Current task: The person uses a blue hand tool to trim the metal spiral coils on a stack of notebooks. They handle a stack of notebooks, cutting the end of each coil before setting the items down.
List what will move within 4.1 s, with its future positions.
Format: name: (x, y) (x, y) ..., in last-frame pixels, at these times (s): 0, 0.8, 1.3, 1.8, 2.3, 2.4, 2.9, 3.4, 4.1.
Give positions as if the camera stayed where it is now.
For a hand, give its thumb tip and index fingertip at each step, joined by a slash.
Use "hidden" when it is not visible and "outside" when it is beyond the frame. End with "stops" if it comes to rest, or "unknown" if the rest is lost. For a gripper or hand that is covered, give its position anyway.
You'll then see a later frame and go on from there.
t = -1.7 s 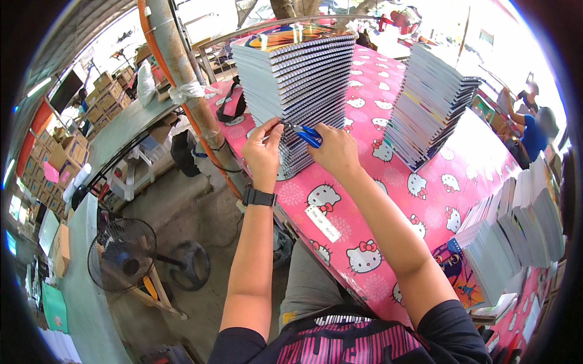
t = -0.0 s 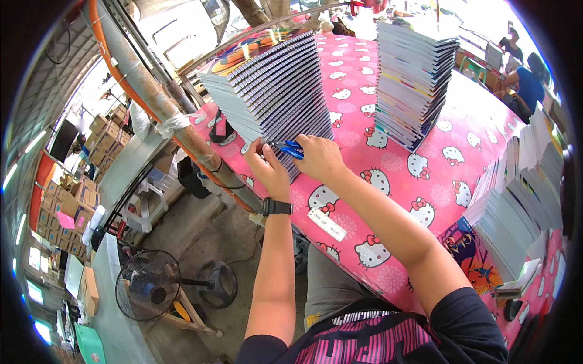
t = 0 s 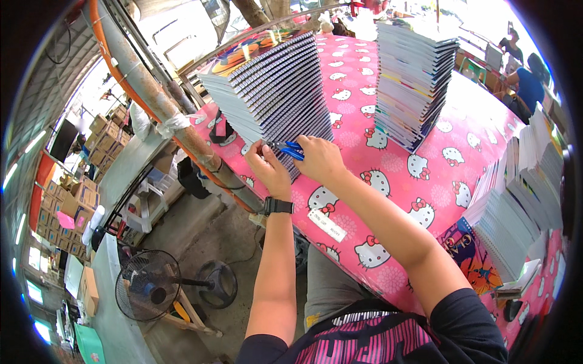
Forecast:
blue-handled wire cutters: (291, 149) (294, 153) (294, 157) (295, 159) (295, 162) (300, 162) (307, 164) (351, 167) (344, 172)
left hand: (267, 145)/(261, 140) (259, 148)/(265, 151) (253, 147)/(264, 153) (253, 147)/(264, 154) (252, 147)/(263, 152) (252, 147)/(264, 152) (240, 159)/(257, 160) (310, 181)/(306, 180) (291, 201)/(286, 202)
right hand: (299, 160)/(306, 149) (303, 166)/(308, 154) (302, 168)/(308, 156) (303, 170)/(307, 157) (305, 172)/(308, 160) (306, 170)/(309, 158) (313, 174)/(317, 165) (342, 174)/(344, 169) (335, 180)/(338, 174)

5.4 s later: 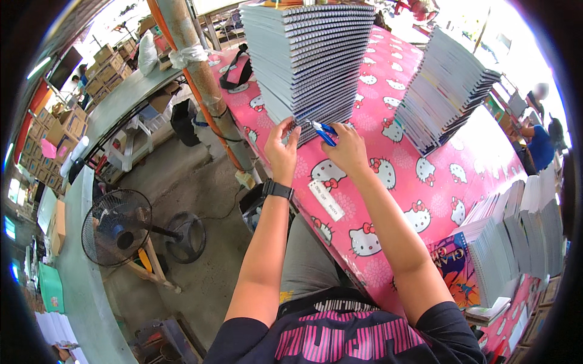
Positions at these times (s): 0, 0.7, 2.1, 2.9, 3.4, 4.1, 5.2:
blue-handled wire cutters: (323, 131) (318, 134) (317, 138) (316, 139) (313, 142) (313, 144) (314, 149)
left hand: (300, 127)/(291, 118) (296, 126)/(292, 121) (287, 132)/(282, 126) (280, 125)/(283, 127) (275, 119)/(285, 131) stops
right hand: (325, 146)/(331, 131) (323, 147)/(328, 136) (323, 148)/(326, 137) (321, 151)/(325, 138) (321, 153)/(323, 140) (320, 154)/(323, 138) (319, 162)/(325, 147)

